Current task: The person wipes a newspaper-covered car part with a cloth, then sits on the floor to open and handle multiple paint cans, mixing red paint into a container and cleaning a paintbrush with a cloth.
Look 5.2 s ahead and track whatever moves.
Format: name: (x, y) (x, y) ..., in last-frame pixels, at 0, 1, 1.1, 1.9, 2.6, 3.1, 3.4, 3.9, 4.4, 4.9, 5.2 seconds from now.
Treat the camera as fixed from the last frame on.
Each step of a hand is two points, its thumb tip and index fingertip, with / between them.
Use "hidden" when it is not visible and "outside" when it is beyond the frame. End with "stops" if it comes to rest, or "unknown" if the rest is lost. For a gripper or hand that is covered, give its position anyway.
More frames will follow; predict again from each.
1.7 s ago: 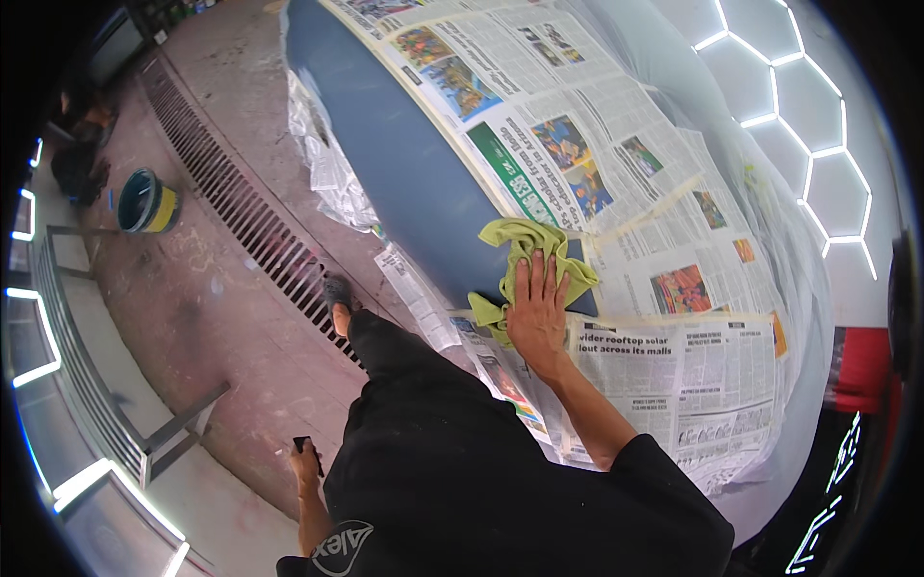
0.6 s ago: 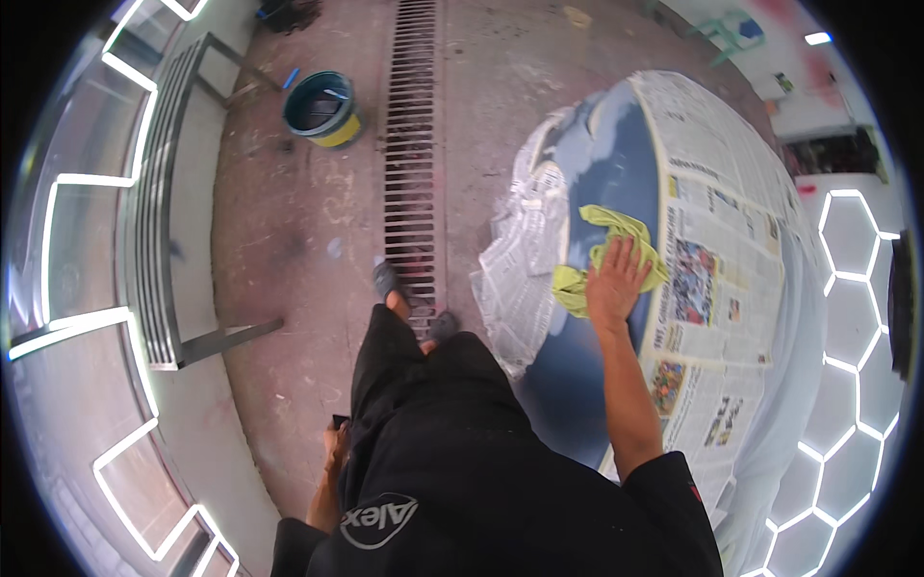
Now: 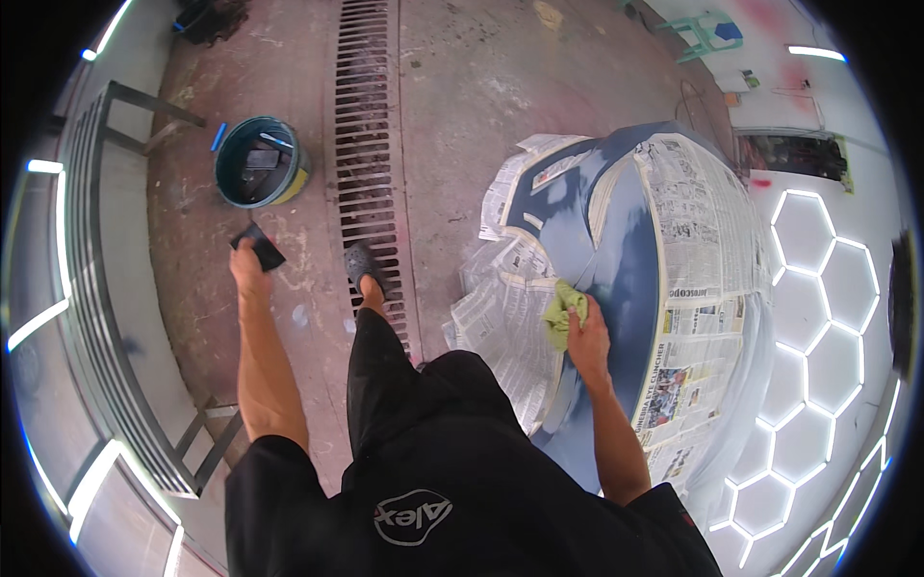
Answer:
lime green cloth: (564, 312) (573, 242) (578, 243) (527, 192) (511, 199) (477, 130) (578, 128) (598, 152) (544, 141) (556, 136) (562, 135)
left hand: (251, 238)/(250, 233) (384, 263)/(384, 257) (356, 277)/(356, 274) (376, 250)/(375, 261) (346, 365)/(349, 379) (473, 129)/(466, 131) (510, 148)/(510, 146) (410, 119)/(404, 128) (576, 154)/(571, 158) (583, 166)/(579, 165) (586, 168)/(578, 167)
right hand: (571, 310)/(585, 295) (571, 259)/(570, 240) (570, 257)/(568, 238) (520, 204)/(517, 190) (504, 200)/(502, 193) (494, 117)/(478, 126) (570, 122)/(574, 121) (578, 159)/(585, 148) (521, 133)/(529, 124) (545, 132)/(550, 128) (553, 133)/(558, 130)

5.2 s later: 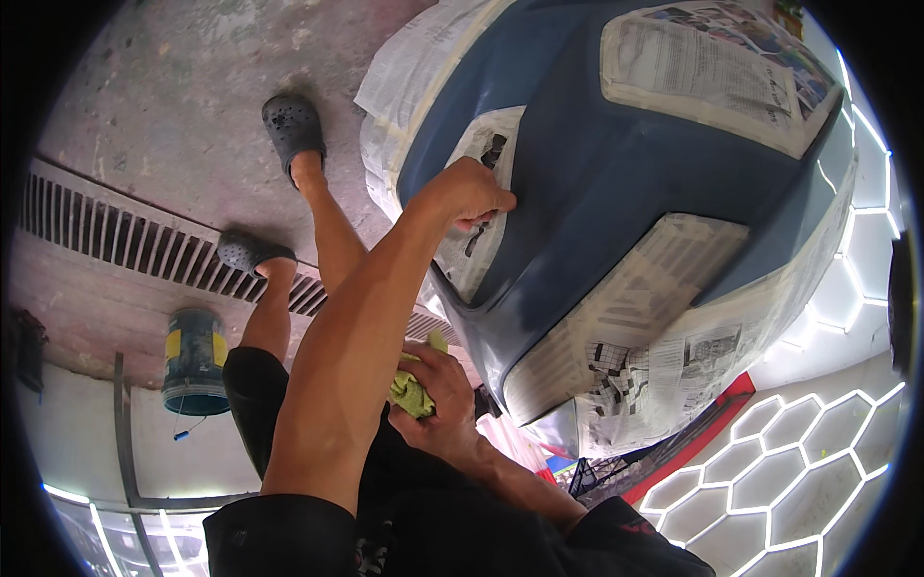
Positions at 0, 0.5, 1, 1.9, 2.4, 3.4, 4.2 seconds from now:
lime green cloth: (413, 387) (502, 300) (569, 195) (603, 237) (600, 255) (605, 236) (567, 283)
left hand: (510, 206)/(490, 213) (467, 217)/(450, 220) (358, 228)/(369, 221) (637, 217)/(629, 190) (644, 210)/(630, 181) (650, 205)/(633, 176) (607, 243)/(589, 219)
right hand: (396, 401)/(400, 362) (472, 339)/(478, 291) (522, 218)/(591, 164) (414, 421)/(426, 392) (417, 420)/(425, 391) (402, 423)/(409, 391) (401, 418)/(405, 387)

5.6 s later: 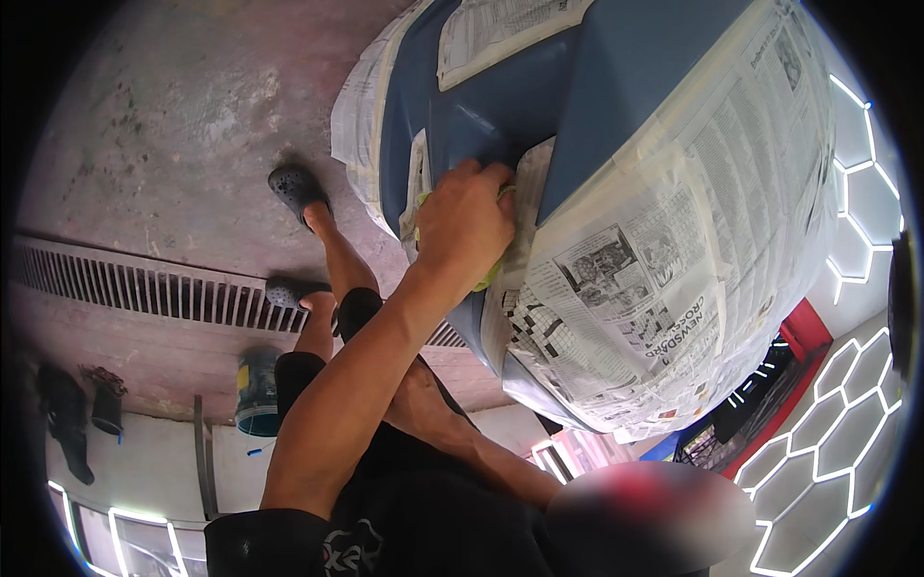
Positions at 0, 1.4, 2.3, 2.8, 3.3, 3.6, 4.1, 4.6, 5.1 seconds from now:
lime green cloth: (484, 248) (440, 197) (449, 146) (454, 230) (447, 309) (404, 333) (527, 155) (429, 182) (296, 319)
left hand: (506, 198)/(502, 179) (507, 188)/(508, 174) (539, 140)/(536, 121) (503, 208)/(500, 194) (486, 295)/(484, 284) (389, 294)/(412, 289) (520, 121)/(532, 126) (410, 147)/(421, 157) (272, 301)/(292, 295)
right hand: (371, 386)/(364, 363) (367, 381)/(360, 362) (371, 377)/(371, 354) (368, 387)/(363, 362) (370, 398)/(367, 381) (374, 405)/(370, 388) (397, 399)/(387, 382) (396, 358)/(395, 331) (434, 229)/(495, 172)

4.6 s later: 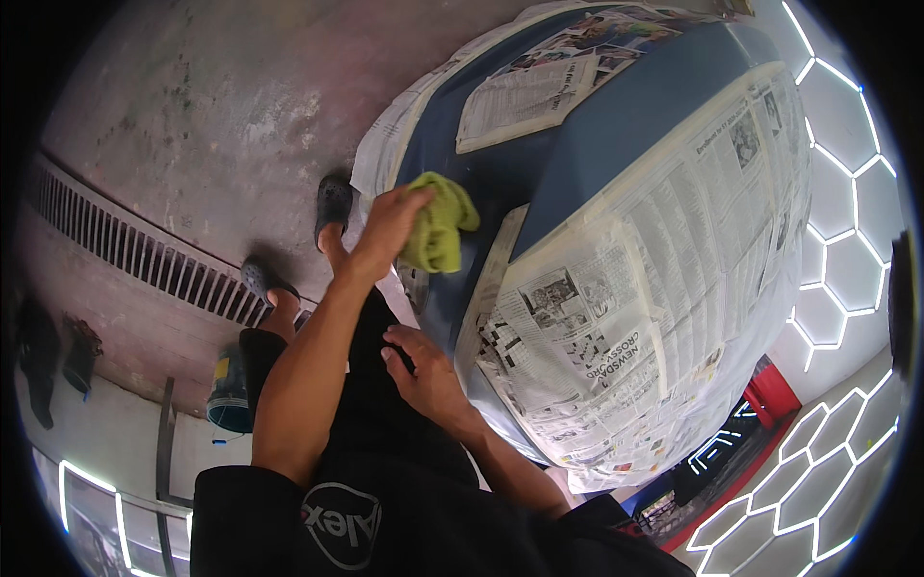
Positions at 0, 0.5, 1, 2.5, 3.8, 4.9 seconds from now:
lime green cloth: (436, 222) (299, 315) (264, 320) (50, 282) hidden hidden
left hand: (427, 193)/(433, 202) (282, 295)/(298, 294) (248, 304)/(265, 304) (44, 309)/(50, 265) unknown
right hand: (386, 355)/(389, 333) (435, 258)/(486, 223) (430, 235)/(480, 204) (51, 319)/(74, 253) unknown

